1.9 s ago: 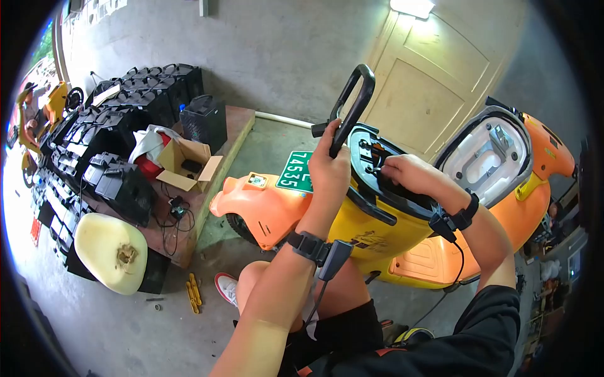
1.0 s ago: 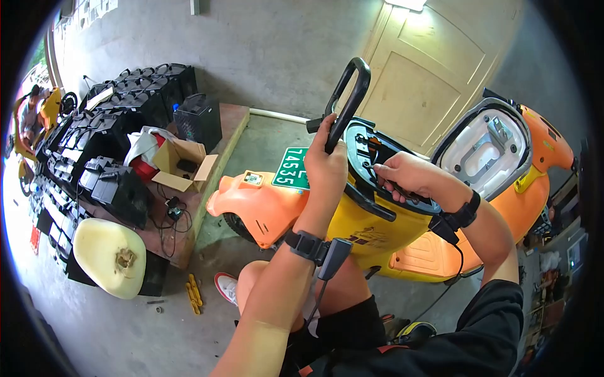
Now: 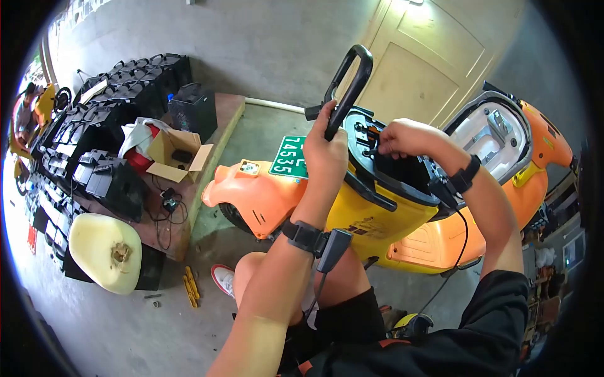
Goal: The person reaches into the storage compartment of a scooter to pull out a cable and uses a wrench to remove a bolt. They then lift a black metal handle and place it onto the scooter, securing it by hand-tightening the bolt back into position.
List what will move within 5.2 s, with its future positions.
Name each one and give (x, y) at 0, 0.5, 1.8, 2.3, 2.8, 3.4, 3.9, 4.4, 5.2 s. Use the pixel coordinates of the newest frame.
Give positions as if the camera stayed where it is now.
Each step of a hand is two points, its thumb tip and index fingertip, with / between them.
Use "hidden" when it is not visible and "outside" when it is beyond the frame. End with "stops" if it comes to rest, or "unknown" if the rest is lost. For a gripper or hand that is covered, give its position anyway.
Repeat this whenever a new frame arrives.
metal wrench: (380, 151) (368, 136) (351, 127) (365, 130) (355, 131) (383, 141) (390, 165) (394, 171) (373, 140)
right hand: (381, 151)/(387, 156) (371, 139)/(371, 138) (361, 133)/(355, 130) (371, 140)/(363, 134) (365, 136)/(358, 132) (381, 139)/(384, 144) (380, 154)/(389, 169) (377, 154)/(389, 173) (375, 141)/(371, 142)

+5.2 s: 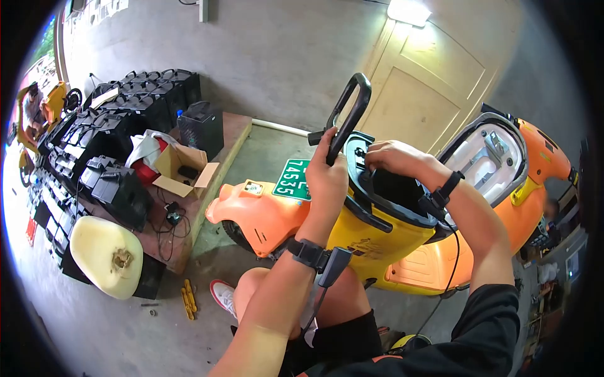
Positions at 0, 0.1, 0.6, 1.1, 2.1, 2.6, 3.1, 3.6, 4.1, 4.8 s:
metal wrench: (372, 165) (366, 164) (371, 154) (385, 181) (372, 170) (364, 163) (368, 153) (384, 177) (391, 192) (377, 172)
right hand: (374, 165)/(370, 166) (371, 164)/(368, 163) (369, 148)/(372, 144) (373, 174)/(383, 184) (373, 170)/(372, 169) (367, 164)/(364, 163) (370, 158)/(370, 154) (376, 170)/(382, 178) (373, 176)/(384, 194) (373, 173)/(377, 174)

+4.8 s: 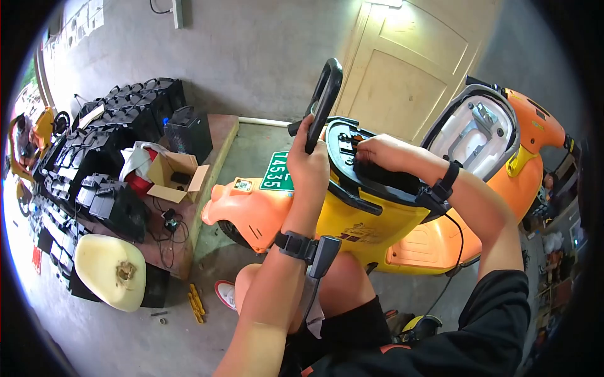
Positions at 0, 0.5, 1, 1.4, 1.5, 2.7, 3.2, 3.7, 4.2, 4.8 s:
metal wrench: (362, 156) (350, 147) (349, 148) (347, 145) (347, 145) (364, 166) (352, 154) (348, 145) (344, 140) (351, 130)
right hand: (358, 157)/(363, 158) (353, 150)/(351, 147) (350, 153)/(349, 149) (349, 159)/(348, 154) (349, 159)/(348, 154) (353, 162)/(360, 165) (354, 158)/(351, 156) (357, 155)/(350, 157) (354, 158)/(347, 156) (354, 132)/(346, 130)

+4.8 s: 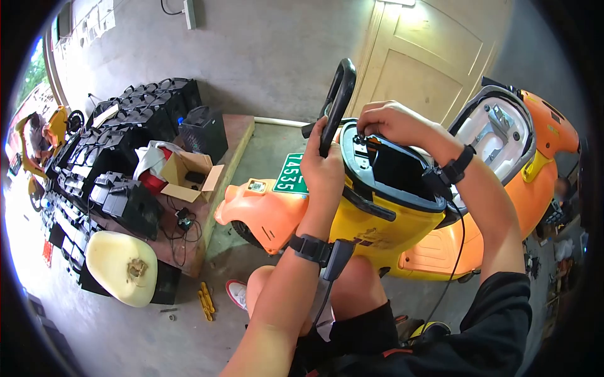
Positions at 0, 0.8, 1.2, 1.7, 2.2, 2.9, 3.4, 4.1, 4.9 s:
metal wrench: (365, 133) (372, 156) (364, 149) (372, 126) (373, 156) (371, 154) (360, 149) (366, 148) (371, 137)
right hand: (369, 135)/(360, 133) (367, 166)/(367, 165) (369, 163)/(362, 161) (370, 155)/(367, 150) (368, 165)/(367, 162) (367, 166)/(365, 162) (366, 161)/(361, 157) (362, 161)/(355, 153) (365, 146)/(364, 136)

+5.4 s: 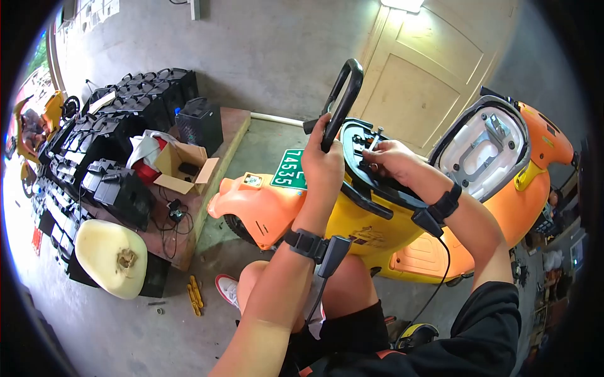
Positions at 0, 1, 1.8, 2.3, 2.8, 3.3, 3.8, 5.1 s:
black metal handle: (345, 106) (349, 108) (323, 99) (323, 100) (332, 104) (337, 105) stops
metal wrench: (372, 148) (370, 131) (358, 137) (375, 135) (372, 141) (371, 139) (363, 140) (362, 140)
right hand: (360, 154)/(366, 158) (368, 142)/(370, 141) (358, 155)/(353, 148) (367, 142)/(367, 144) (362, 153)/(365, 154) (363, 153)/(364, 152) (358, 152)/(366, 158) (360, 154)/(365, 157)

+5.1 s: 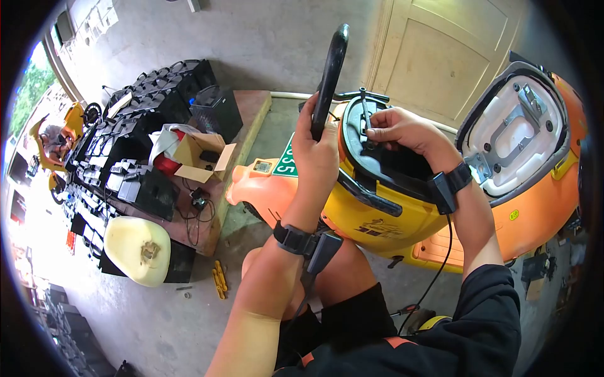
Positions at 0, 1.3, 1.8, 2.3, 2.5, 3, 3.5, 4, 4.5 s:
metal wrench: (367, 119) (384, 98) (377, 118) (383, 117) (383, 122) (379, 123) (368, 119) (364, 120) (368, 115)
right hand: (366, 136)/(373, 140) (376, 106)/(378, 114) (368, 134)/(373, 136) (370, 131)/(373, 128) (371, 133)/(375, 135) (368, 134)/(375, 138) (365, 135)/(371, 138) (363, 137)/(358, 134) (366, 112)/(371, 123)

